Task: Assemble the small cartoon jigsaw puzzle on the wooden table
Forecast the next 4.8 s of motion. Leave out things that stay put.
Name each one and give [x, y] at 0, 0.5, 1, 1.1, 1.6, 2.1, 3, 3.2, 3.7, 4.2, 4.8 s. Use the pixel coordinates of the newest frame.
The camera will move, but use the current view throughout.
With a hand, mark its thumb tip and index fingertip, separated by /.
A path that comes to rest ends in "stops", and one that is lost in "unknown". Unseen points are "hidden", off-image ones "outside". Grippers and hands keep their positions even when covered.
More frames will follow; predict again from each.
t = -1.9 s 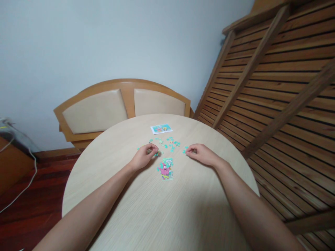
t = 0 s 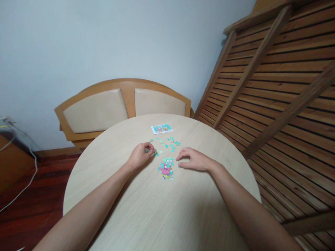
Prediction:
yellow jigsaw piece with dark markings: [154, 151] [171, 158] [177, 168] [177, 168] [176, 165] stops
yellow-green jigsaw piece: hidden hidden hidden hidden [145, 147] [145, 147] [145, 147] [145, 147] [146, 146] [154, 147] [170, 153]
left hand: [154, 150]/[154, 151] [171, 158]/[166, 159] [169, 170]/[171, 165] [168, 171]/[171, 165] [171, 176]/[178, 168] [173, 178]/[179, 167] [145, 146]/[146, 148] [145, 146]/[146, 147] [146, 147]/[148, 145] [154, 147]/[155, 143] [172, 157]/[168, 151]
right hand: [179, 165]/[176, 162] [173, 158]/[173, 160] [180, 163]/[180, 166] [179, 163]/[180, 165] [179, 161]/[178, 163] [180, 170]/[180, 165] [180, 161]/[177, 158] [179, 164]/[175, 161] [179, 164]/[175, 161] [178, 161]/[176, 161] [172, 156]/[170, 157]

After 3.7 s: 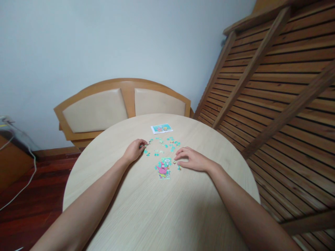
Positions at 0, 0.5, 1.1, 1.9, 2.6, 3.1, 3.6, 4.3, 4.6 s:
yellow-green jigsaw piece: [145, 146] [153, 147] [169, 153] [179, 161] [175, 158] [171, 158] [171, 160] [176, 157] [178, 158]
left hand: [145, 147]/[147, 145] [153, 147]/[154, 144] [171, 157]/[167, 151] [173, 175]/[177, 167] [172, 165]/[174, 161] [168, 158]/[169, 158] [168, 159]/[169, 159] [171, 161]/[172, 161] [174, 172]/[178, 166]
right hand: [178, 164]/[174, 161] [177, 161]/[175, 161] [170, 156]/[169, 157] [180, 158]/[181, 161] [175, 155]/[176, 157] [175, 160]/[173, 157] [176, 164]/[173, 161] [177, 158]/[173, 156] [180, 159]/[179, 157]

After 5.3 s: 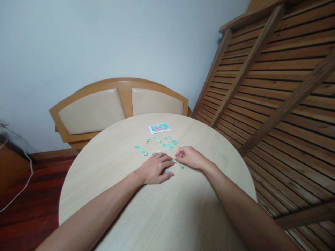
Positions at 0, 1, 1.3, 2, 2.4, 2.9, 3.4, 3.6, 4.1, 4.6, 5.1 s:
teal jigsaw piece: [182, 167] [182, 167] [182, 167] [180, 167] [179, 167] [178, 167] [178, 166] [177, 166] [168, 161] stops
left hand: [174, 175]/[176, 165] [174, 176]/[177, 165] [174, 176]/[176, 165] [173, 177]/[177, 165] [173, 176]/[177, 165] [171, 172]/[176, 165] [166, 170]/[171, 165] [165, 170]/[170, 165] [164, 173]/[169, 165] [165, 173]/[168, 166] [167, 169]/[169, 165]
right hand: [176, 160]/[176, 159] [175, 159]/[178, 159] [176, 158]/[178, 160] [181, 169]/[179, 166] [181, 172]/[179, 165] [181, 172]/[178, 165] [180, 172]/[177, 165] [181, 172]/[176, 166] [171, 166]/[169, 165] [170, 166]/[167, 165] [170, 164]/[170, 163]

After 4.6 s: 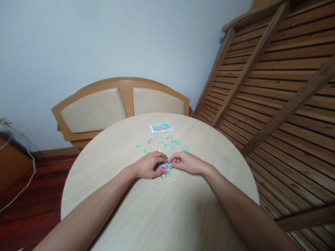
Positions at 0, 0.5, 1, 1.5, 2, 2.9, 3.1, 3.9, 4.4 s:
teal jigsaw piece: [169, 161] [170, 161] [170, 161] [170, 161] [173, 160] [181, 161] [178, 160] [174, 162] hidden
left hand: [166, 172]/[170, 166] [168, 168]/[170, 164] [168, 160]/[168, 162] [171, 165]/[168, 168] [172, 166]/[173, 165] [170, 173]/[178, 168] [169, 165]/[173, 162] [171, 164]/[174, 165] [172, 167]/[175, 170]
right hand: [171, 166]/[169, 165] [172, 164]/[172, 163] [171, 167]/[171, 164] [171, 161]/[170, 162] [175, 160]/[172, 159] [183, 160]/[179, 160] [178, 161]/[177, 160] [178, 165]/[174, 163] [180, 165]/[178, 163]

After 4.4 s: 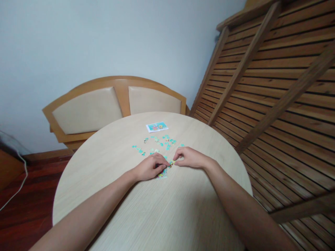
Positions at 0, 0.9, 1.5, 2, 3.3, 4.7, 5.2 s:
left hand: [168, 166]/[171, 169] [167, 183]/[175, 178] [160, 168]/[166, 161] [161, 173]/[166, 165] [161, 173]/[165, 165] [162, 170]/[166, 163] [162, 170]/[166, 163]
right hand: [176, 164]/[174, 162] [176, 164]/[175, 162] [175, 167]/[176, 166] [173, 175]/[169, 169] [170, 170]/[167, 168] [174, 165]/[172, 163] [172, 166]/[171, 164]

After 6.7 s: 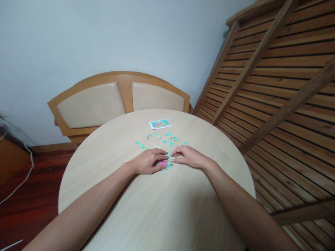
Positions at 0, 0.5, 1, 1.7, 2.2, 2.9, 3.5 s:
left hand: [165, 167]/[170, 160] [165, 167]/[170, 161] [165, 167]/[170, 160] [170, 172]/[175, 162] [171, 174]/[176, 161] [158, 153]/[160, 148] [165, 167]/[171, 158]
right hand: [172, 162]/[171, 159] [172, 161]/[171, 158] [173, 162]/[171, 158] [177, 161]/[175, 159] [176, 162]/[175, 160] [180, 150]/[176, 146] [178, 145]/[173, 139]

